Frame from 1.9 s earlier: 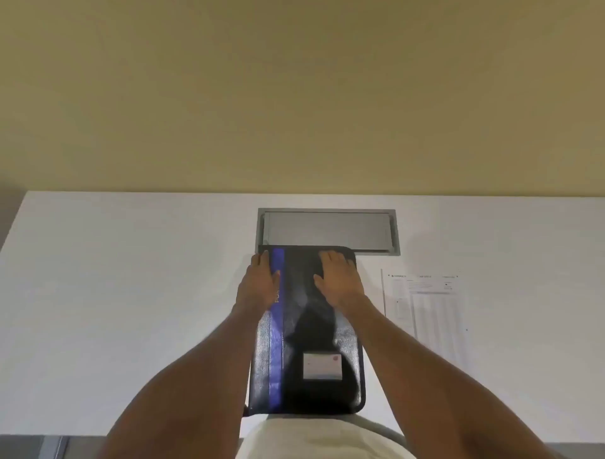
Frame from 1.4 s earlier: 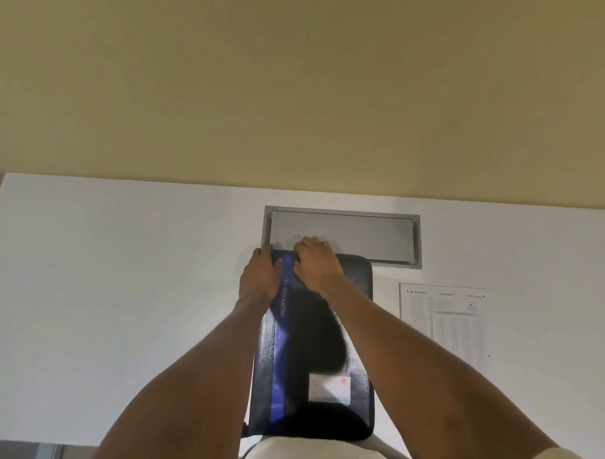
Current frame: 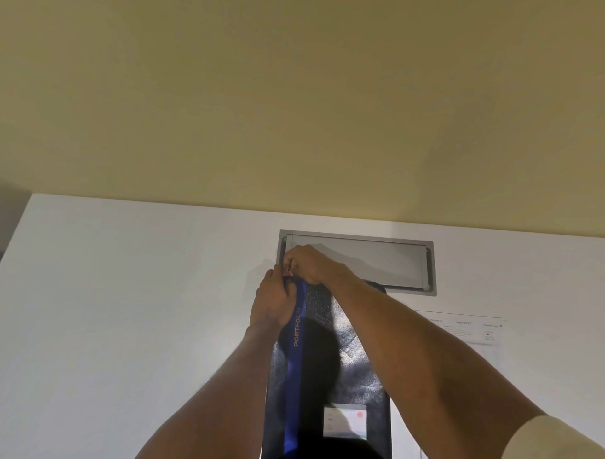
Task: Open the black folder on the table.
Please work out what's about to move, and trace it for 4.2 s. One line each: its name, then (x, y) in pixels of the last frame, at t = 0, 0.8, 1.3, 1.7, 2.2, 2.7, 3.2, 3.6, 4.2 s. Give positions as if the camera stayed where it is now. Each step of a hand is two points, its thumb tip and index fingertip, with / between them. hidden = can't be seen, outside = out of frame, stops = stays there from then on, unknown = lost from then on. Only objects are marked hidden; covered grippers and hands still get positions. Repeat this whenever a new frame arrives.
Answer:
black zippered folder with blue stripe: (329, 369) (332, 369) (333, 367) (328, 361) (328, 362) (326, 363) (326, 364) (326, 362) (325, 356)
left hand: (287, 280)/(288, 275) (292, 278)/(291, 276) (299, 277)/(293, 272) (293, 273)/(285, 269) (298, 269)/(289, 260) (346, 282)/(352, 269) (342, 282)/(353, 272) (343, 280)/(352, 274) (353, 359)/(349, 324)
right hand: (297, 269)/(291, 274) (304, 272)/(303, 279) (324, 269)/(323, 270) (360, 265)/(359, 266) (386, 283)/(381, 281) (389, 286)/(382, 286) (396, 329)/(389, 325) (394, 383)/(387, 378) (401, 413)/(390, 412)

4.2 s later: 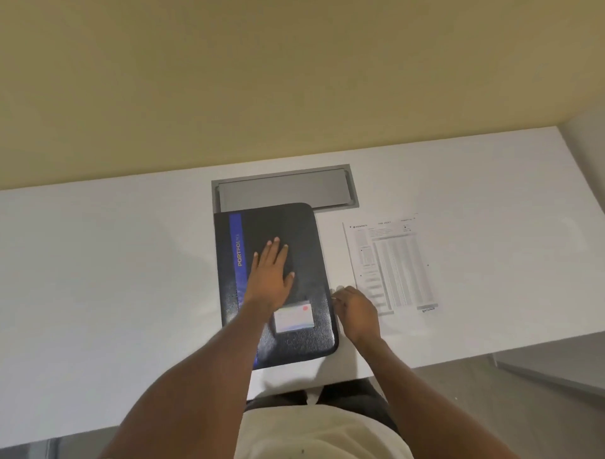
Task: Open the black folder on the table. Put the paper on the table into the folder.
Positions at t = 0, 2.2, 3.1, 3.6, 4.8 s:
black zippered folder with blue stripe: (275, 282) (267, 287) (211, 305) stops
left hand: (292, 269)/(284, 242) (288, 388)/(279, 337) (137, 402)/(106, 383) (139, 387)/(116, 377) (346, 285)/(333, 256)
right hand: (339, 300)/(332, 303) (300, 378)/(299, 368) (286, 348)/(270, 319) (288, 348)/(270, 318) (404, 263)/(412, 242)

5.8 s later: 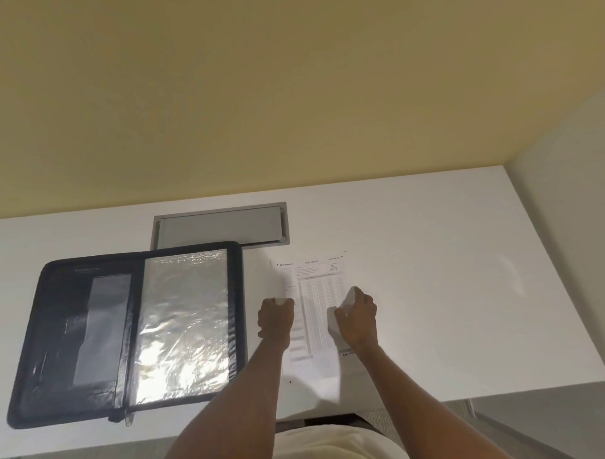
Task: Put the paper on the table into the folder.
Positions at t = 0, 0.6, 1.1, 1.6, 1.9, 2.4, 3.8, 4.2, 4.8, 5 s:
printed white paper sheets: (315, 314) (313, 308) (303, 294) (307, 299) (305, 305) (307, 311) (230, 273) (226, 265) (216, 238) (200, 211)
left hand: (291, 305)/(285, 307) (276, 296)/(280, 290) (282, 277)/(285, 260) (283, 298)/(283, 282) (284, 308)/(280, 292) (286, 318)/(281, 300) (138, 258)/(151, 244) (153, 263)/(159, 256) (165, 273)/(166, 266) (165, 273)/(171, 268)
right hand: (338, 310)/(353, 295) (341, 292)/(362, 278) (324, 277)/(322, 267) (329, 296)/(327, 291) (325, 308)/(324, 299) (325, 316)/(325, 306) (246, 272)/(249, 277) (239, 265)/(240, 265) (229, 239)/(232, 239) (213, 218)/(216, 217)

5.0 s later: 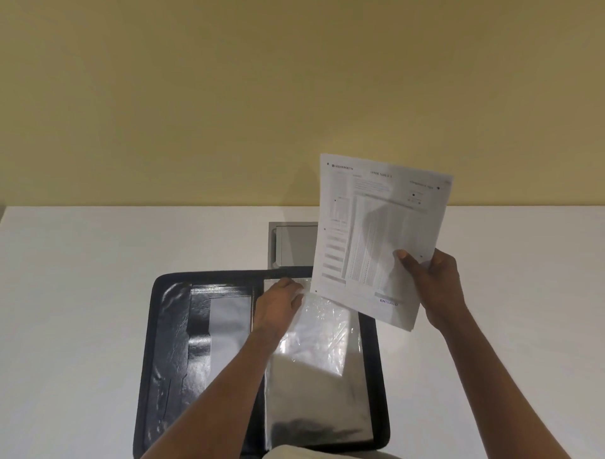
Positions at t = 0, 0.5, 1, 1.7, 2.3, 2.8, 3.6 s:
printed white paper sheets: (378, 239) (307, 231) (288, 236) (283, 238) (290, 241) (299, 265) (304, 285)
left hand: (298, 294)/(301, 288) (303, 293)/(307, 286) (319, 302)/(322, 296) (347, 309)/(342, 306) (345, 302)/(349, 295) (345, 292)/(348, 286) (349, 269)/(352, 270)
right hand: (401, 252)/(399, 249) (340, 227)/(339, 230) (313, 232)/(312, 224) (303, 232)/(304, 222) (308, 235)/(310, 226) (318, 263)/(318, 257) (341, 265)/(346, 266)

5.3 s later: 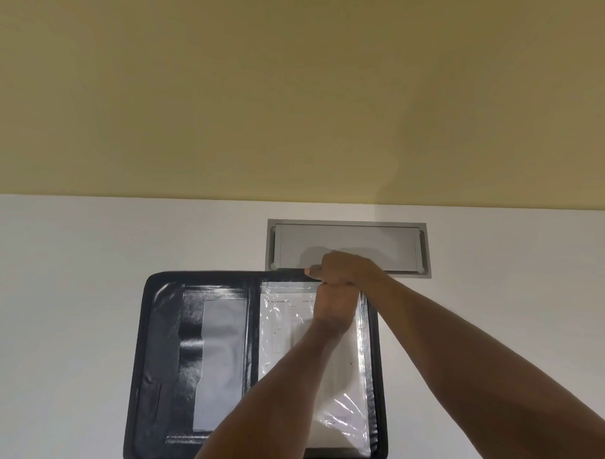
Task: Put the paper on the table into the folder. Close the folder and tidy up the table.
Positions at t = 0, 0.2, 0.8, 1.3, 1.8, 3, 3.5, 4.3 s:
black zippered folder with blue stripe: (254, 363) (254, 363) (254, 363) (254, 363) (254, 363) (271, 367) (281, 416) (335, 405)
printed white paper sheets: (307, 360) (308, 368) (321, 377) stops
right hand: (307, 268)/(332, 280) (317, 278)/(331, 280) (351, 293)/(356, 296) (378, 287)/(375, 283) (305, 413)/(296, 386) (375, 440)/(383, 404) (302, 443)/(322, 396) (358, 436)/(381, 389)

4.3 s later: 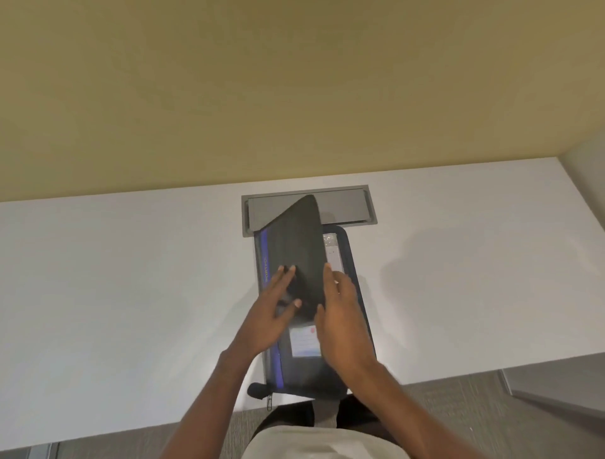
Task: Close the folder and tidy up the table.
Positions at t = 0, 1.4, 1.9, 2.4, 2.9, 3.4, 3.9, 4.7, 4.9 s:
black zippered folder with blue stripe: (304, 305) (314, 297) stops
left hand: (300, 301)/(295, 266) (293, 352)/(288, 321) (272, 400)/(269, 394) (270, 400)/(270, 402) (262, 404)/(265, 403) (266, 398)/(265, 402) (342, 386)/(337, 328) (349, 377)/(348, 330) (340, 379)/(345, 332)
right hand: (319, 306)/(328, 262) (303, 360)/(301, 336) (276, 394)/(285, 396) (275, 395)/(283, 398) (300, 389)/(302, 391) (357, 376)/(360, 378) (354, 385)/(355, 388) (355, 383)/(355, 386) (371, 386)/(377, 389)

